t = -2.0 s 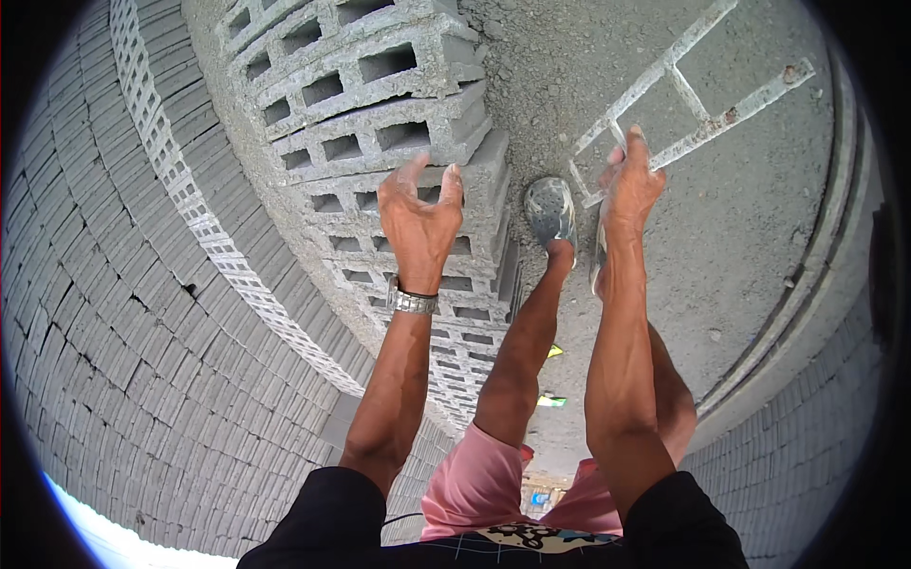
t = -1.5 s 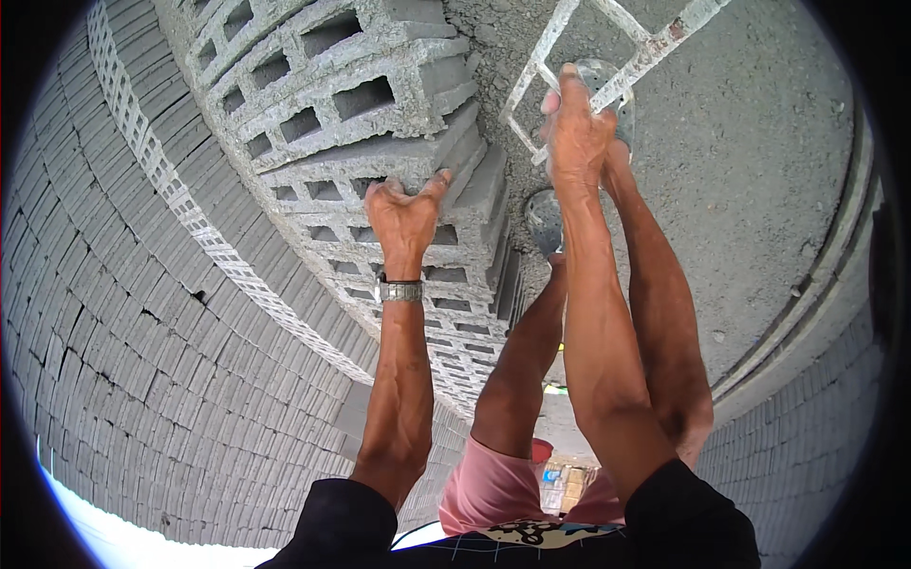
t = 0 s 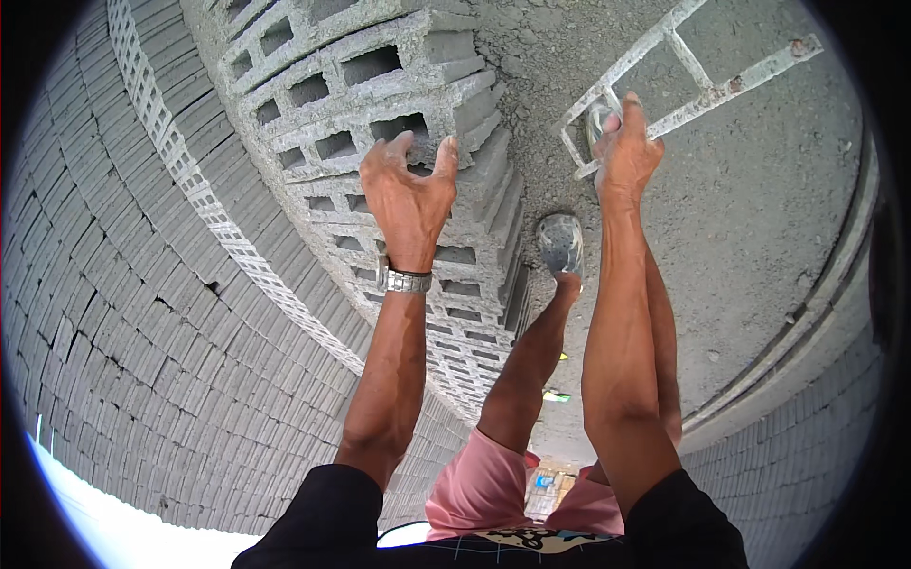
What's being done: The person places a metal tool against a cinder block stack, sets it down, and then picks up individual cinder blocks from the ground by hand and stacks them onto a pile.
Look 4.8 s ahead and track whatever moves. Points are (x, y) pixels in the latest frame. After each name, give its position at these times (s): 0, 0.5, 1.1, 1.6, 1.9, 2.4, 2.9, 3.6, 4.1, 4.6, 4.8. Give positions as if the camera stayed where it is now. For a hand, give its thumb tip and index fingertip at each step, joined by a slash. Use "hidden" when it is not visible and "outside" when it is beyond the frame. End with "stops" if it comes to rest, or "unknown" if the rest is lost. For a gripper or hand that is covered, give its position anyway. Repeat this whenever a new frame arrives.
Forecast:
white ladder-shaped metal tool: (689, 61) (671, 48) (657, 7) (667, 3) (504, 4) outside outside outside outside outside outside
gray three-hole cinder block: (336, 144) (336, 145) (314, 155) (318, 157) (328, 150) (328, 130) stops
gray three-hole cinder block: (309, 90) (309, 90) (309, 90) (309, 90) (309, 90) (309, 90) (284, 99) (283, 90) (291, 71) stops
chipped gray cinder block: (276, 36) (276, 36) (276, 36) (276, 36) (276, 36) (276, 36) (276, 36) (276, 36) (276, 36) (274, 66) (270, 68)
left hand: (446, 145)/(402, 141) (478, 121)/(429, 143) (439, 147)/(392, 180) (442, 148)/(389, 182) (456, 150)/(406, 180) (441, 66)/(388, 74) (403, 81)/(374, 116) (406, 73)/(352, 111) (379, 35)/(343, 41) (396, 10)/(357, 31) (381, 8)/(343, 26)
right hand: (627, 97)/(618, 117) (617, 78)/(602, 102) outside/(564, 26) (576, 5)/(561, 38) (519, 30)/(520, 54) (668, 30)/(654, 62) outside outside outside/(634, 21) outside unknown

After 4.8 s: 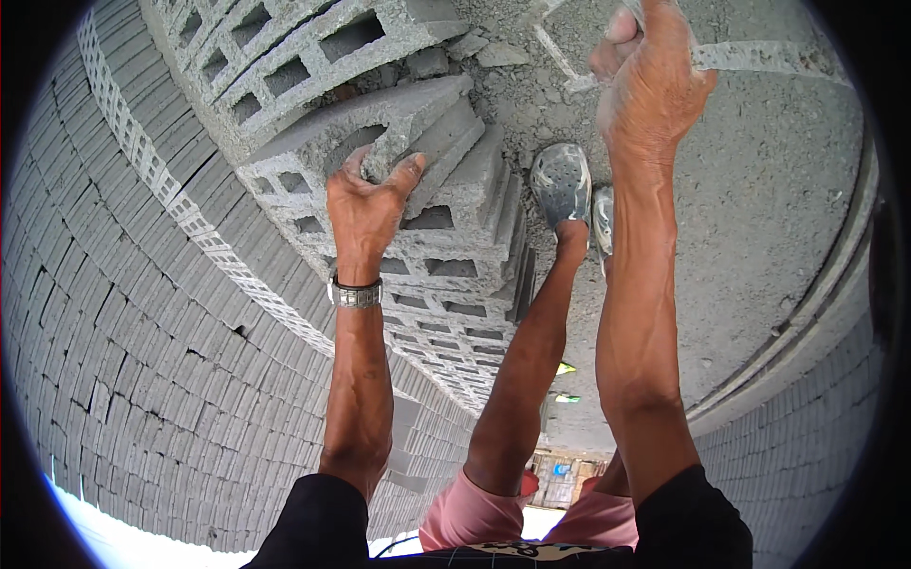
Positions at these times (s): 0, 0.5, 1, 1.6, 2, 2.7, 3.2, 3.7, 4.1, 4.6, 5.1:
white ladder-shaped metal tool: (705, 26) (603, 4) outside (273, 18) (273, 18) (273, 18) (273, 18) hidden hidden hidden hidden
chipped gray cinder block: (298, 179) (292, 182) (343, 154) (360, 77) (360, 77) hidden hidden hidden hidden hidden hidden
left hand: (419, 156)/(375, 155) (416, 163)/(375, 160) (466, 145)/(421, 127) (475, 362)/(461, 350) (564, 438)/(568, 431) (627, 477)/(635, 467) (689, 455)/(690, 452) (663, 465)/(666, 457) (667, 469)/(670, 463) (641, 468)/(643, 464) (613, 474)/(617, 469)
right hand: outside/(607, 22) (543, 3)/(527, 39) (608, 48)/(629, 85) (596, 215)/(626, 150) (823, 394)/(821, 386) (739, 476)/(753, 448) (655, 465)/(658, 450) (562, 464)/(566, 457) (557, 476)/(557, 471) stops

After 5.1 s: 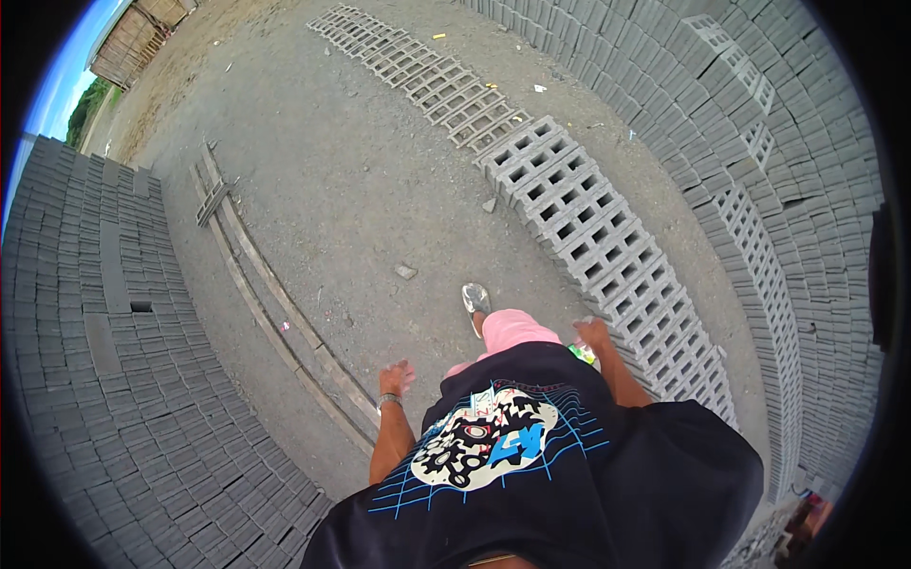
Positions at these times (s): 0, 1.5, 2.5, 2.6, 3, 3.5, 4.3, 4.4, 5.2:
gray three-hole cinder block: (522, 144) (522, 144) (522, 144) (522, 144) (522, 144) (522, 144) (534, 85) (546, 74) (719, 0)
left hand: (404, 360)/(406, 364) (427, 48)/(421, 55) (563, 28)/(565, 30) (563, 39)/(566, 42) (544, 91)/(546, 97) (531, 139)/(530, 144) (530, 75)/(539, 84) (536, 64)/(549, 71) (713, 4)/outside
right hand: (574, 323)/(576, 332) (467, 152)/(458, 162) (416, 25)/(410, 25) (417, 18)/(411, 18) (446, 37)/(448, 37) (451, 8)/(452, 5) (494, 20)/(470, 38) (511, 18)/(485, 44) (671, 5)/(708, 30)

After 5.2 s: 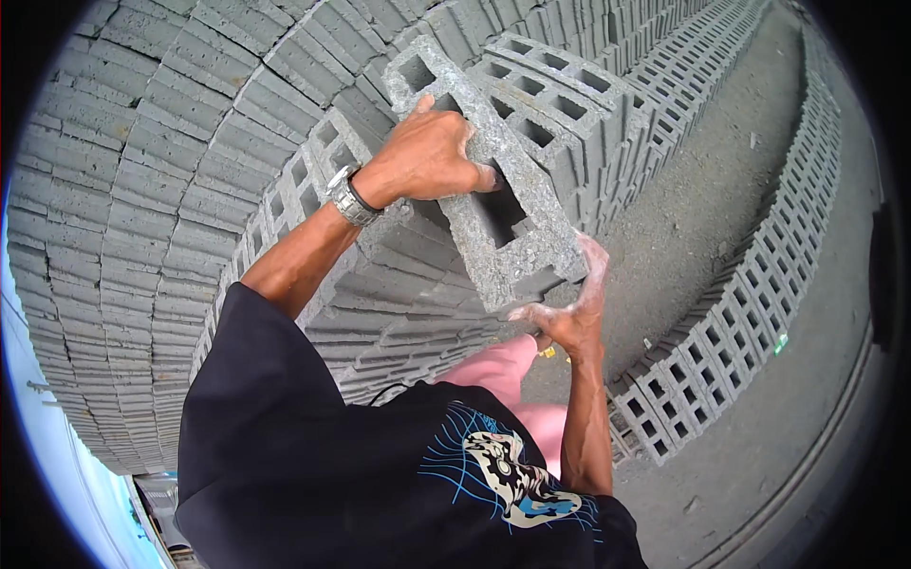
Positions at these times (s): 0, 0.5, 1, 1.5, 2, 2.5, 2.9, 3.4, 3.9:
gray three-hole cinder block: (477, 164) (404, 142) (416, 142) stops
gray three-hole cinder block: (649, 428) (649, 428) (649, 428) (649, 428) (649, 428) (645, 444) (675, 462) (670, 217) (458, 86)
left hand: (485, 183)/(448, 171) (406, 154)/(399, 142) (423, 87)/(408, 64) (642, 408)/(654, 402) (634, 411)/(637, 413) (634, 435)/(634, 433) (655, 456)/(657, 446) (659, 233)/(643, 210) (441, 107)/(432, 105)
right hand: (512, 316)/(587, 237) (451, 254)/(481, 179) (563, 292)/(597, 280) (574, 503)/(566, 503) (487, 497)/(477, 493) (524, 497)/(517, 491) (581, 502)/(620, 508) (652, 327)/(691, 294) (504, 190)/(511, 124)

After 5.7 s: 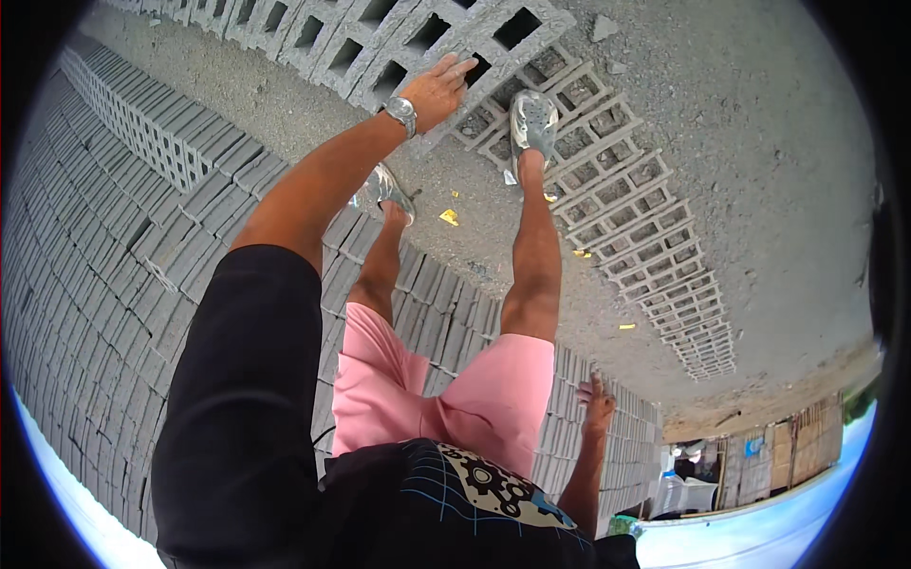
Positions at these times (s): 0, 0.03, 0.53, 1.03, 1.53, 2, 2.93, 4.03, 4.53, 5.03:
gray three-hole cinder block: (470, 68) (470, 68) (495, 77) (214, 341) (142, 428) (189, 437) (202, 427) hidden hidden hidden
gray three-hole cinder block: (427, 33) (427, 33) (427, 33) (427, 33) (427, 33) (427, 33) (427, 33) (427, 33) (438, 35) (187, 218)
left hand: (455, 99)/(473, 80) (453, 100)/(468, 83) (474, 115)/(470, 113) (242, 359)/(236, 334) (150, 434)/(155, 432) (206, 441)/(210, 440) (213, 440)/(215, 435) (396, 79)/(414, 49) (418, 64)/(419, 62) (233, 232)/(240, 203)
right hand: (600, 376)/(590, 377) (593, 375)/(583, 378) (572, 336)/(566, 331) (337, 454)/(337, 417) (160, 410)/(136, 396) (206, 429)/(185, 413) (182, 250)/(201, 220) (611, 347)/(606, 343) (529, 322)/(523, 319) (329, 424)/(393, 355)

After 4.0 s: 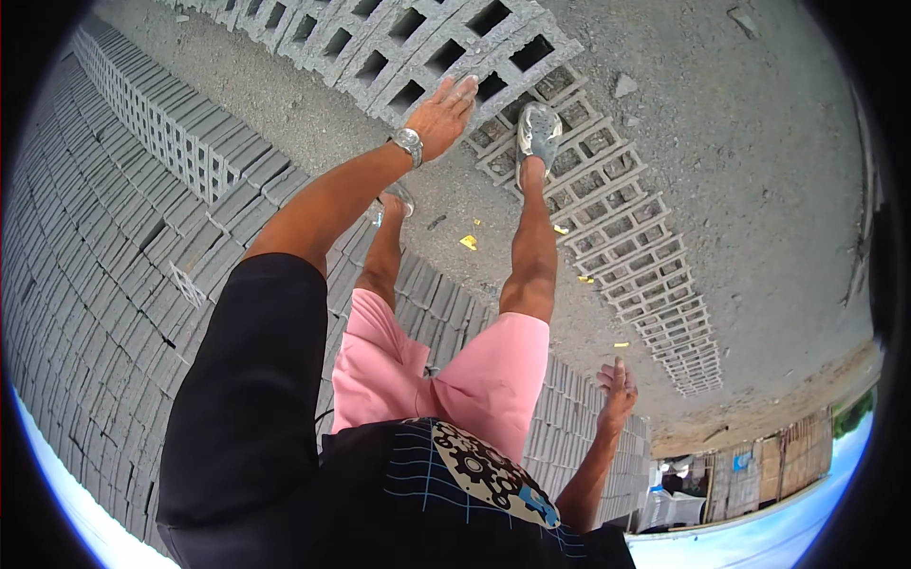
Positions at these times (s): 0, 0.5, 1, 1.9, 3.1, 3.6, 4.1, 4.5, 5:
gray three-hole cinder block: (487, 88) (491, 92) (379, 232) (195, 411) (203, 348) stops
gray three-hole cinder block: (444, 57) (444, 57) (444, 57) (444, 57) (444, 57) (444, 57) (454, 64) (436, 97) (160, 225)
left hand: (453, 128)/(472, 102) (470, 113)/(471, 110) (347, 268)/(350, 242) (183, 429)/(187, 431) (131, 355)/(130, 346) (417, 99)/(435, 77) (434, 86)/(441, 81) (413, 132)/(421, 120) (160, 276)/(160, 266)
right hand: (618, 364)/(612, 361) (550, 343)/(544, 340) (407, 426)/(480, 368) (184, 417)/(169, 395) (418, 138)/(457, 134) (567, 331)/(565, 333) (531, 280)/(528, 281) (508, 325)/(539, 309) (199, 307)/(184, 252)

